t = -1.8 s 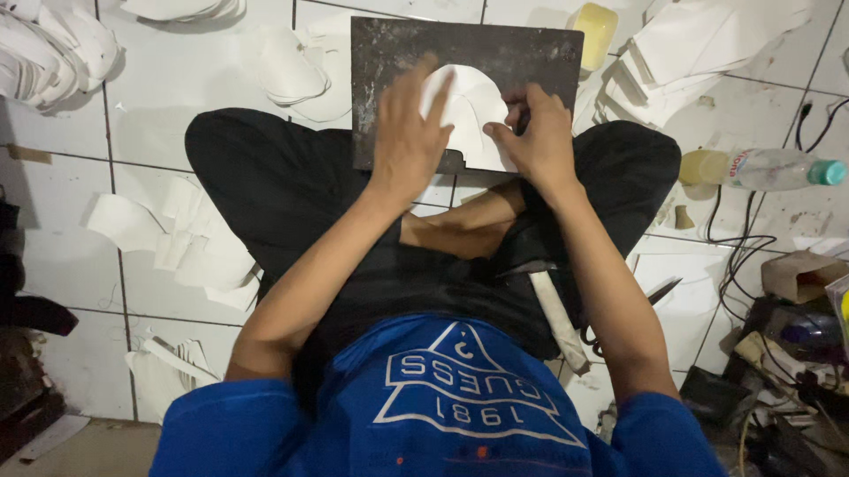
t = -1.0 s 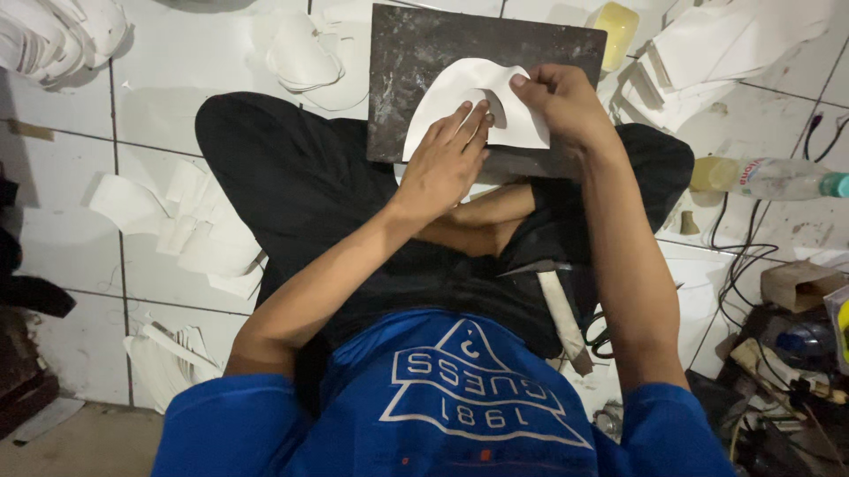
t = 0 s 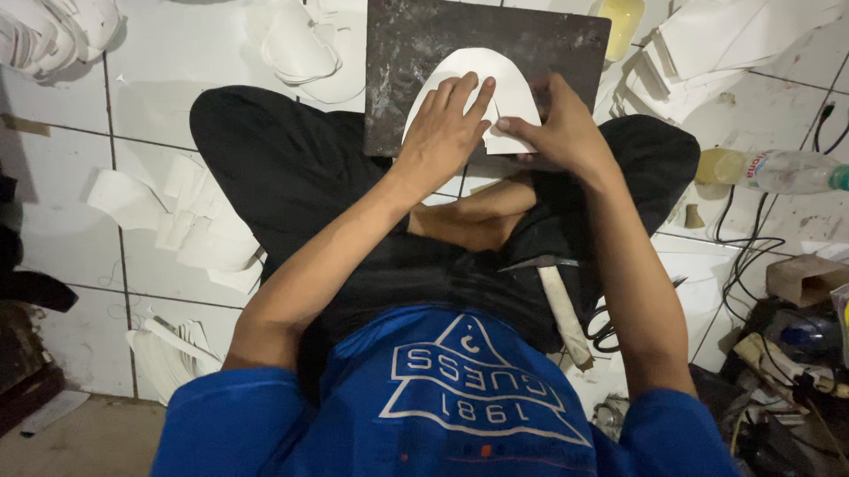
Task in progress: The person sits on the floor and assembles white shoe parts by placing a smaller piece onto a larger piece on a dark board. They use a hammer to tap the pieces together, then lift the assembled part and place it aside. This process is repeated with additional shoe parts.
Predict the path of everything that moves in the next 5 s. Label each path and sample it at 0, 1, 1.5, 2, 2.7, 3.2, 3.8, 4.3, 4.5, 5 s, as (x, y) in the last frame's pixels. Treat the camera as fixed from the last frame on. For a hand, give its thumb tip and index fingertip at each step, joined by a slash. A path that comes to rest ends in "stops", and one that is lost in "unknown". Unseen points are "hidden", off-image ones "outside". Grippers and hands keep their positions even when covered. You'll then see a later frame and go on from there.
hammer with white-wrapped handle: (560, 299) (560, 299) (560, 299) (560, 299) (560, 299) (573, 293) (547, 181) (542, 158) (530, 141) (523, 107)
left hand: (482, 122)/(488, 82) (468, 128)/(501, 111) (488, 130)/(495, 118) (492, 132)/(501, 118) (433, 102)/(446, 83) (473, 180)/(485, 146) (473, 189)/(491, 156) (476, 187)/(488, 158) (478, 191)/(486, 162) (445, 103)/(464, 66)
right hand: (500, 118)/(530, 98) (510, 127)/(519, 125) (524, 129)/(524, 122) (530, 155)/(512, 141) (507, 216)/(536, 158) (557, 305)/(580, 290) (546, 178)/(524, 175) (541, 167)/(529, 179) (530, 143)/(525, 156) (519, 110)/(523, 125)

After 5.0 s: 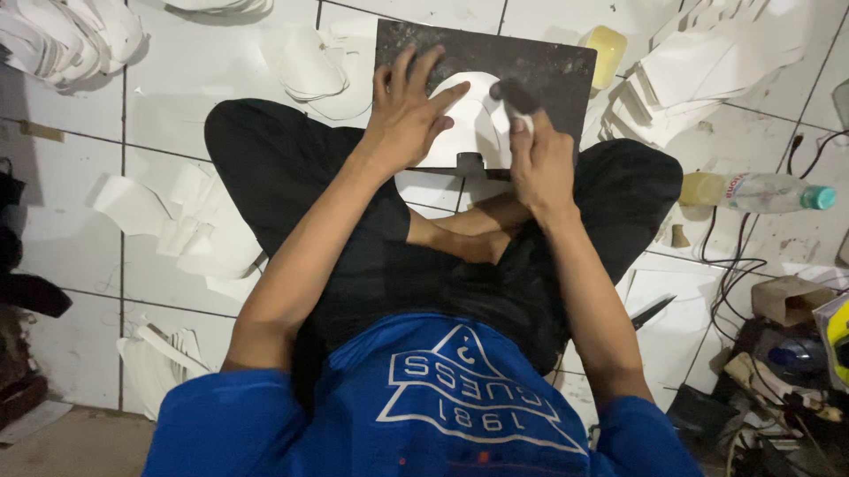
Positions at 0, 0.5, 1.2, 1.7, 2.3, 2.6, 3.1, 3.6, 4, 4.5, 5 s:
white arch-shaped shoe upper: (468, 121) (462, 124) (473, 121) (474, 123) (485, 128) (510, 60) (488, 181) (443, 86) outside outside outside
stack of white arch-shaped shoe uppers: (216, 5) (216, 5) (216, 5) (216, 5) (216, 5) (216, 5) (216, 5) (216, 5) (216, 5) outside outside
hammer with white-wrapped handle: (521, 122) (501, 106) (472, 150) (479, 173) (542, 298) (542, 303) stops
left hand: (450, 118)/(468, 85) (439, 144)/(451, 83) (420, 179)/(446, 80) (422, 181)/(446, 80) (477, 99)/(484, 56) (477, 71)/(462, 55) (471, 174)/(461, 177) (442, 111)/(423, 94) outside outside outside
right hand: (518, 124)/(521, 139) (504, 105)/(507, 131) (471, 153)/(468, 166) (483, 183)/(480, 190) (543, 317)/(562, 305) (578, 293)/(577, 275) (516, 187)/(525, 194) (553, 150)/(525, 153) (575, 176)/(561, 175) (586, 204)/(574, 202) (571, 206)/(562, 205)

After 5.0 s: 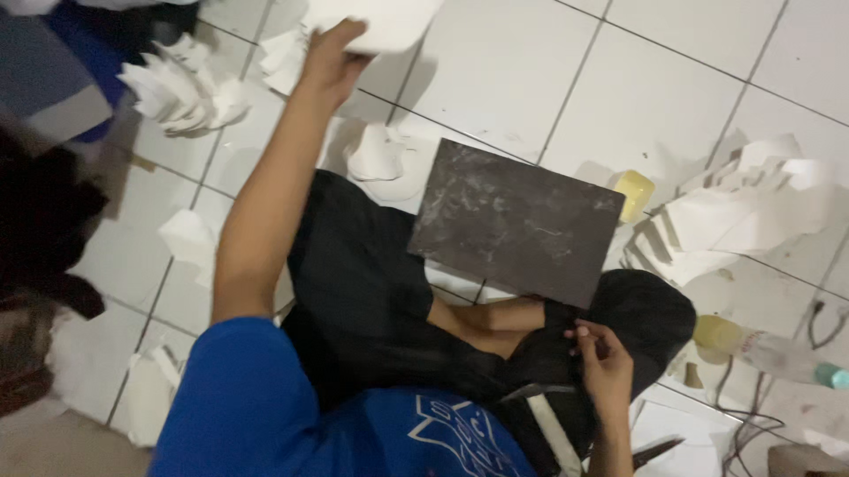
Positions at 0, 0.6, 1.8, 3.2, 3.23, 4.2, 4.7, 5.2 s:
white arch-shaped shoe upper: (374, 16) (92, 289) hidden hidden hidden hidden hidden hidden
stack of white arch-shaped shoe uppers: (371, 21) (95, 295) hidden hidden hidden hidden hidden hidden
stack of small white heart-shaped pieces: (373, 154) (373, 154) (369, 149) (489, 294) (491, 297) (492, 317) (490, 349) (488, 334)
left hand: (365, 18)/(363, 15) (95, 328)/(84, 299) (380, 152)/(351, 133) (469, 282)/(465, 254) (473, 282)/(472, 255) (456, 271)/(505, 270) (504, 333)/(526, 313) (467, 282)/(498, 270)
right hand: (583, 324)/(575, 320) (591, 316)/(584, 309) (595, 337)/(591, 327) (506, 282)/(523, 266) (505, 284)/(524, 267) (536, 312)/(546, 311) (514, 338)/(530, 306) (512, 316)/(526, 290)

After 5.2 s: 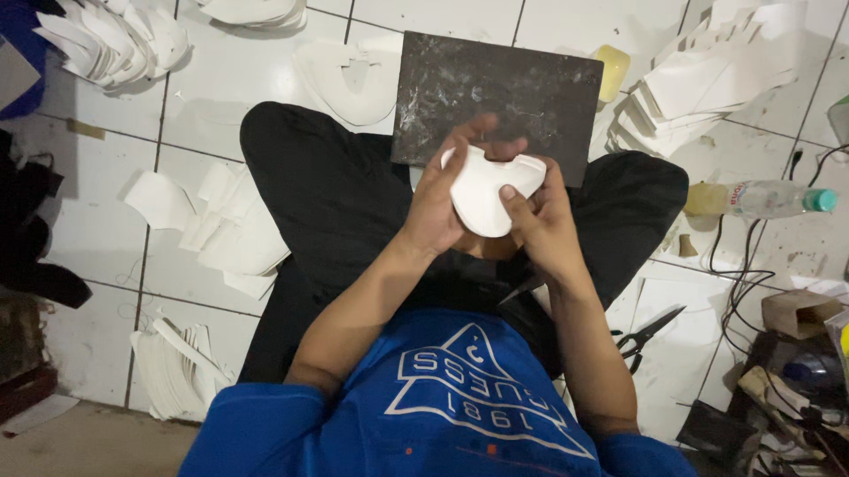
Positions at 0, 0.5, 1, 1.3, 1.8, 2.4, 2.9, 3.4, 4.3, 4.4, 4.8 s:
stack of small white heart-shaped pieces: (491, 189) (523, 165) (512, 143) (501, 140) (340, 241) (349, 240) stops
stack of white U-shaped pieces: (352, 85) (352, 85) (362, 82) (361, 79) (196, 43) (482, 107) (425, 137) (304, 169) stops
yellow glue container: (610, 72) (610, 72) (610, 72) (610, 72) (610, 72) (610, 72) (610, 72) (610, 72) (654, 46) (596, 71) (570, 86)
left hand: (460, 137)/(489, 125) (460, 141)/(460, 117) (347, 85)/(299, 82) (347, 74)/(326, 75) outside (430, 61)/(456, 76) (408, 146)/(407, 125) (280, 173)/(272, 151) (288, 169)/(252, 176) stops
right hand: (511, 188)/(520, 162) (527, 173)/(558, 140) (526, 150)/(543, 129) (513, 146)/(526, 129) (365, 235)/(366, 206) (502, 119)/(510, 105) (452, 139)/(455, 123) (576, 120)/(571, 121) (625, 63)/(685, 41) (587, 93)/(639, 60) (639, 108)/(646, 116)

